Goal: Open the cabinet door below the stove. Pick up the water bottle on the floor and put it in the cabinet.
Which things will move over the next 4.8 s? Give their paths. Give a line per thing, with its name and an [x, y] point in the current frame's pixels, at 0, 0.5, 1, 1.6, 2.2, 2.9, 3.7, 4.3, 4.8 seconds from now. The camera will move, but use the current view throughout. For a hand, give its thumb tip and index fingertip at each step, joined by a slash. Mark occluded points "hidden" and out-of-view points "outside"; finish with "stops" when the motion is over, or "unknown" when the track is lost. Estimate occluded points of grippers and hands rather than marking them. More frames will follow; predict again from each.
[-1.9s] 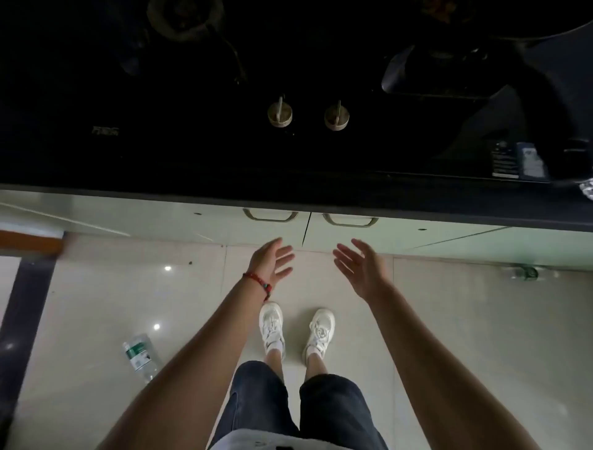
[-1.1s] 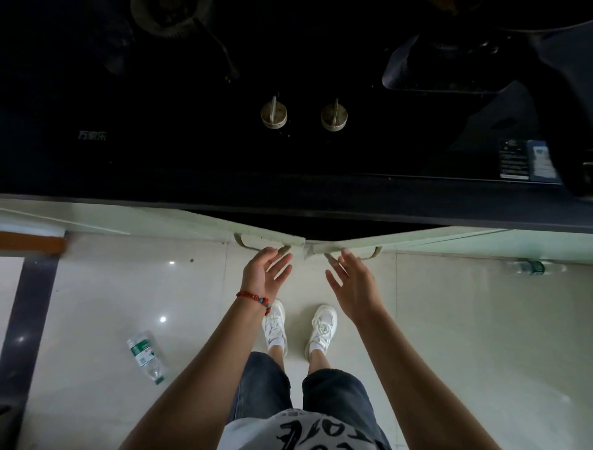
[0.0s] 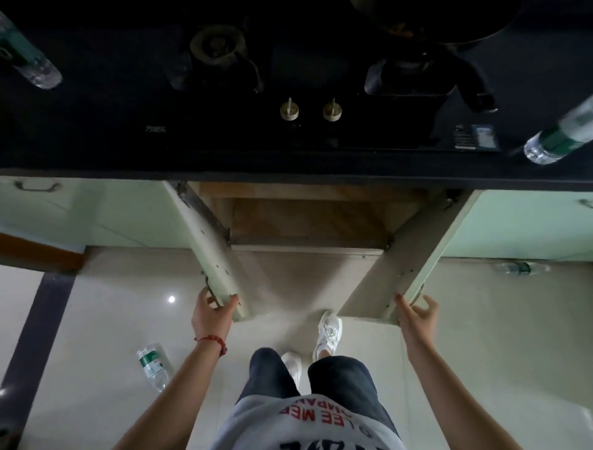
pale green cabinet door (left-hinged): [211, 255] [202, 267] [188, 266] [189, 264] [189, 272] stops
pale green cabinet door (right-hinged): [412, 264] [416, 272] [431, 279] [437, 280] [414, 254] stops
left hand: [236, 294]/[217, 287] [179, 320]/[177, 332] [139, 327]/[136, 329] [171, 313]/[167, 290] [361, 393]/[360, 404] [516, 435]/[522, 446] outside outside outside
right hand: [394, 293]/[416, 294] [416, 321]/[423, 325] [471, 348]/[471, 348] [477, 365]/[481, 372] outside outside outside outside outside

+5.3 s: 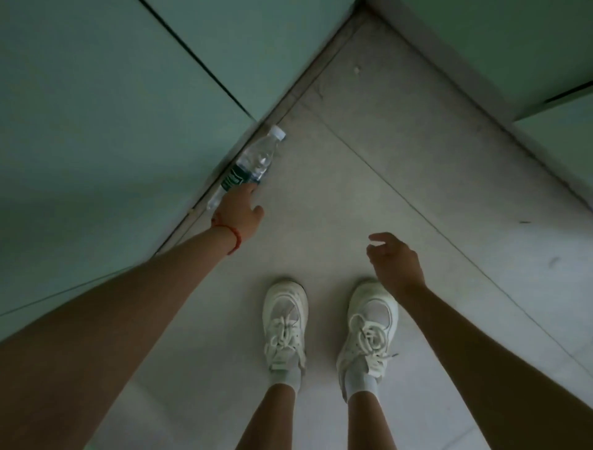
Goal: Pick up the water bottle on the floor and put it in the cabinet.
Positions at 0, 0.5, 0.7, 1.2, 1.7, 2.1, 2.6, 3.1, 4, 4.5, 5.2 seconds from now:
white-capped clear water bottle: [245, 171] [241, 165] [254, 176] [303, 254] [272, 274] outside hidden hidden hidden hidden hidden
left hand: [260, 206]/[252, 185] [253, 183]/[221, 156] [263, 195]/[238, 174] [313, 272]/[298, 253] [282, 312]/[262, 268] outside/[1, 342] unknown
right hand: [370, 244]/[365, 237] [383, 242]/[378, 229] [373, 235]/[368, 222] [389, 245]/[384, 229] [454, 311]/[436, 279] unknown

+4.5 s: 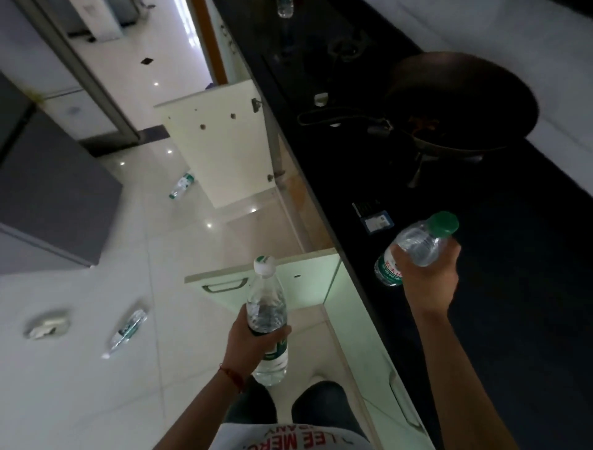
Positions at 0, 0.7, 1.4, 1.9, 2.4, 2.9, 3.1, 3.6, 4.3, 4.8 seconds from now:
white-capped clear water bottle: [268, 322] [2, 432] outside outside [81, 111] [147, 125] [177, 134] [255, 183] [302, 208] [308, 208]
green-capped water bottle: [414, 251] [191, 328] [89, 273] [101, 184] [155, 179] [185, 184] [210, 192] [266, 217] [306, 225] [321, 225]
left hand: [287, 330]/[271, 310] [99, 406]/[65, 406] outside [6, 250]/outside [113, 156]/[119, 142] [163, 167]/[173, 155] [188, 173]/[198, 162] [261, 205]/[268, 195] [309, 222]/[316, 210] [315, 223]/[321, 212]
right hand: [391, 247]/[433, 231] [179, 337]/[205, 306] [89, 281]/[113, 262] [104, 195]/[127, 183] [155, 185]/[183, 192] [189, 192]/[210, 204] [212, 200]/[231, 212] [267, 221]/[283, 230] [311, 227]/[324, 230] [319, 231]/[330, 233]

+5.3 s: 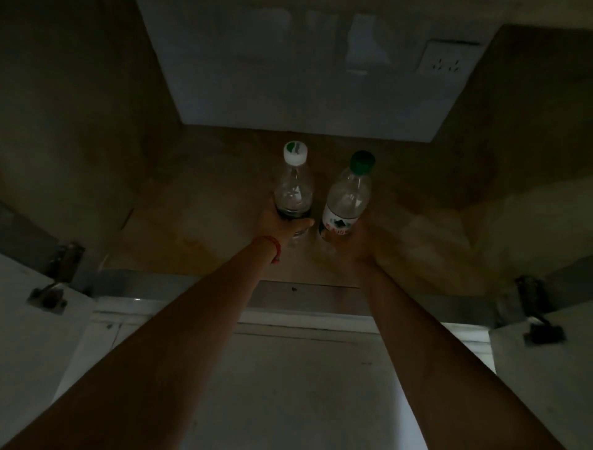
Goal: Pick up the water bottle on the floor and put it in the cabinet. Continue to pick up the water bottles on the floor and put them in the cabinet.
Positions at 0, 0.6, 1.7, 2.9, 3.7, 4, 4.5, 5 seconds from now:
left hand: [314, 224]/[294, 201] [244, 372]/[248, 366] unknown
right hand: [326, 230]/[347, 210] [352, 358]/[364, 334] unknown

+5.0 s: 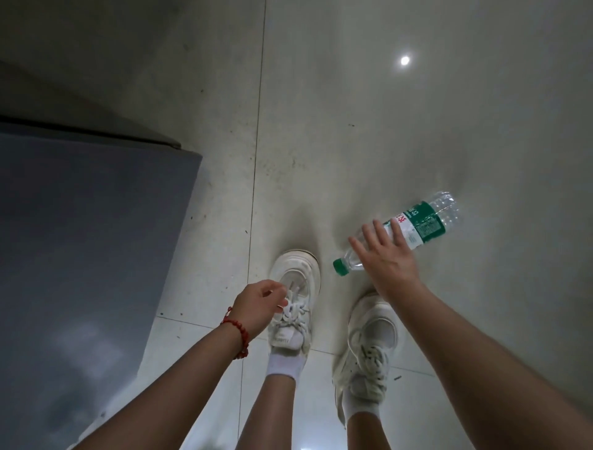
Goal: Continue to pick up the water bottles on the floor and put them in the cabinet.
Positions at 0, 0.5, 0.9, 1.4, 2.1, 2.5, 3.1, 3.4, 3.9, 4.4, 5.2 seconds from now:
green-capped water bottle: [398, 233] [394, 242] [511, 313] hidden hidden hidden hidden hidden hidden hidden hidden
left hand: [283, 285]/[290, 290] [270, 276]/[279, 280] [239, 252]/[257, 248] unknown
right hand: [372, 259]/[352, 226] [369, 256]/[379, 212] [460, 319]/[526, 245] unknown

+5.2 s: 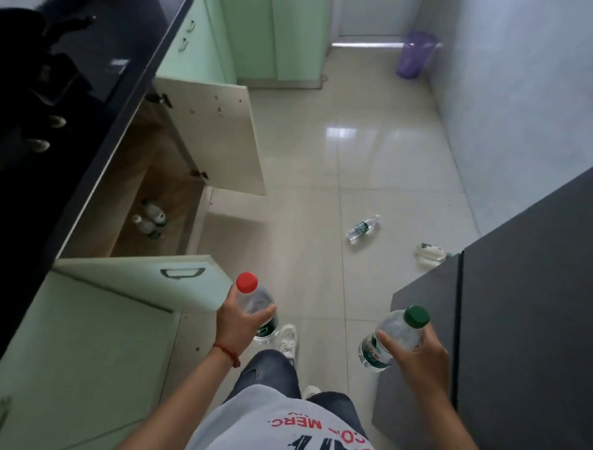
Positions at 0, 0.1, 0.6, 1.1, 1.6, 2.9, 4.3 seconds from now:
green-capped water bottle: [392, 339] [397, 324] [392, 211] [356, 134] [277, 110] [195, 158] [178, 200]
red-capped water bottle: [257, 307] [261, 292] [282, 199] [262, 170] [242, 196] [183, 202] [156, 243]
left hand: [274, 306]/[257, 294] [278, 290]/[262, 277] [295, 191]/[280, 184] [274, 157]/[257, 156] [246, 177]/[230, 185] [184, 187]/[173, 198] [164, 233]/[150, 242]
right hand: [376, 333]/[399, 325] [380, 319]/[404, 312] [380, 208]/[398, 203] [347, 137]/[357, 128] [272, 114]/[270, 105] [193, 163]/[190, 154] [176, 206]/[170, 196]

